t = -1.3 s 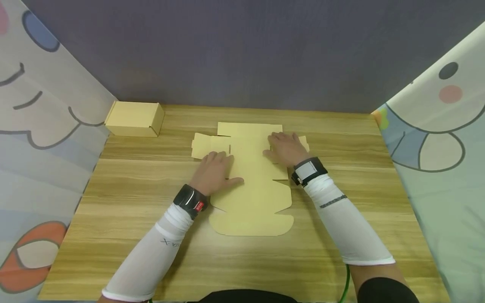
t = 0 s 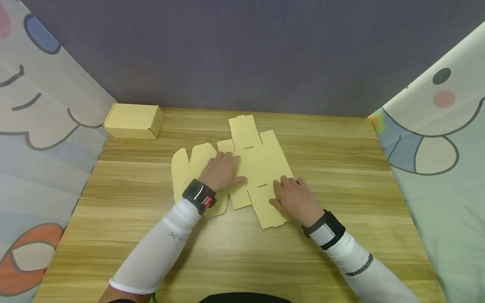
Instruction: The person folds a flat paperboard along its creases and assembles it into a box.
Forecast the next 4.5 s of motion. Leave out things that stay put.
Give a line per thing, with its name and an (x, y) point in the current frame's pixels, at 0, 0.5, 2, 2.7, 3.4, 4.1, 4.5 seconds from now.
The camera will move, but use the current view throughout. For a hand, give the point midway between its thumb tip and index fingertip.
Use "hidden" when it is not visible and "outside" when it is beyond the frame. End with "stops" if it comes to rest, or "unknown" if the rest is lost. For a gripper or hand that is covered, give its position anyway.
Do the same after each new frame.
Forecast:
yellow paperboard box blank: (247, 169) (246, 174) (248, 180) stops
left hand: (242, 171) (247, 175) (249, 184) (249, 184) (226, 155) (236, 150) (246, 152)
right hand: (276, 200) (272, 205) (280, 157) (270, 158) stops

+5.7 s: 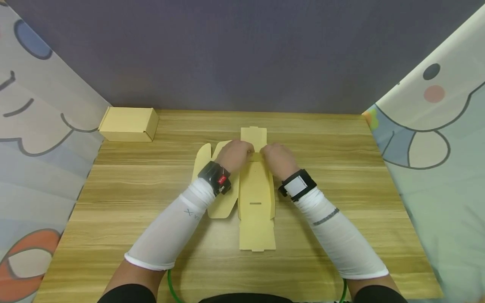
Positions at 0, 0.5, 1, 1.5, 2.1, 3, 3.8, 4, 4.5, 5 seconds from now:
left hand: (251, 154) (254, 154) (254, 154) (255, 153) (253, 153) (239, 145) (243, 153) stops
right hand: (266, 157) (266, 157) (264, 142) (267, 139) (268, 145) (268, 150) (268, 152) (264, 156) (262, 159) (261, 159)

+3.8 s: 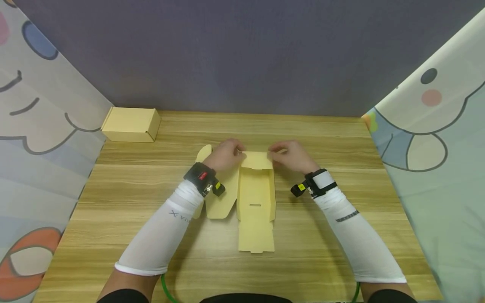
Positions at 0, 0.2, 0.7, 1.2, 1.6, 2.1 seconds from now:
right hand: (268, 153) (265, 156) (263, 160) (262, 160) (261, 160) (261, 153)

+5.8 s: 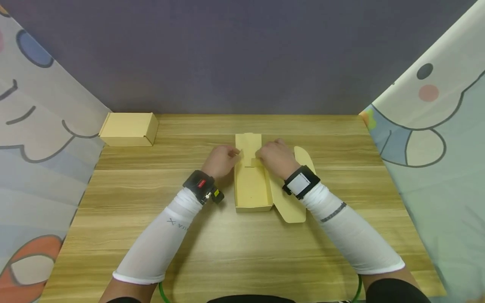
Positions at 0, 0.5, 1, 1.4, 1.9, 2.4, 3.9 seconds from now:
left hand: (238, 154) (245, 159) (248, 160) (252, 161) (251, 161) (251, 161) (230, 150)
right hand: (263, 161) (264, 161) (264, 162) (262, 161) (260, 136) (261, 138) (261, 154)

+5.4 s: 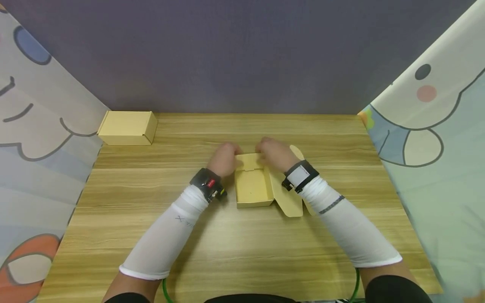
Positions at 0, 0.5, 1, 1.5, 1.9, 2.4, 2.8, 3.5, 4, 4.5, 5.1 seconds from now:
yellow paperboard box blank: (258, 180) (257, 180) (256, 179) (257, 180) (260, 173) (254, 166) (254, 164) (252, 163) (253, 159) (252, 152) (252, 147)
left hand: (240, 160) (240, 158) (240, 157) (245, 158) (232, 165) (226, 171) (226, 170) (218, 146) (215, 140) (218, 135) (222, 138)
right hand: (258, 159) (256, 160) (256, 159) (253, 160) (260, 153) (293, 152) (287, 153) (290, 147) (286, 140) (286, 130) (282, 133)

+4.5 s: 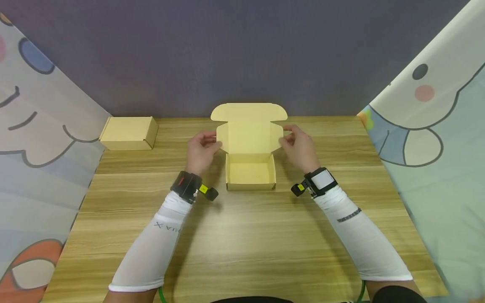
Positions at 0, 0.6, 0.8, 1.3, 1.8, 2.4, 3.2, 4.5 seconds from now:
yellow paperboard box blank: (250, 155) (251, 149) (251, 149) (251, 153) (250, 160) (250, 162) (251, 165) (249, 167)
left hand: (216, 139) (220, 141) (222, 144) (224, 152) (221, 157) (214, 156) (226, 157) (226, 161)
right hand: (283, 132) (280, 135) (279, 140) (277, 149) (279, 156) (283, 156) (279, 154) (272, 162)

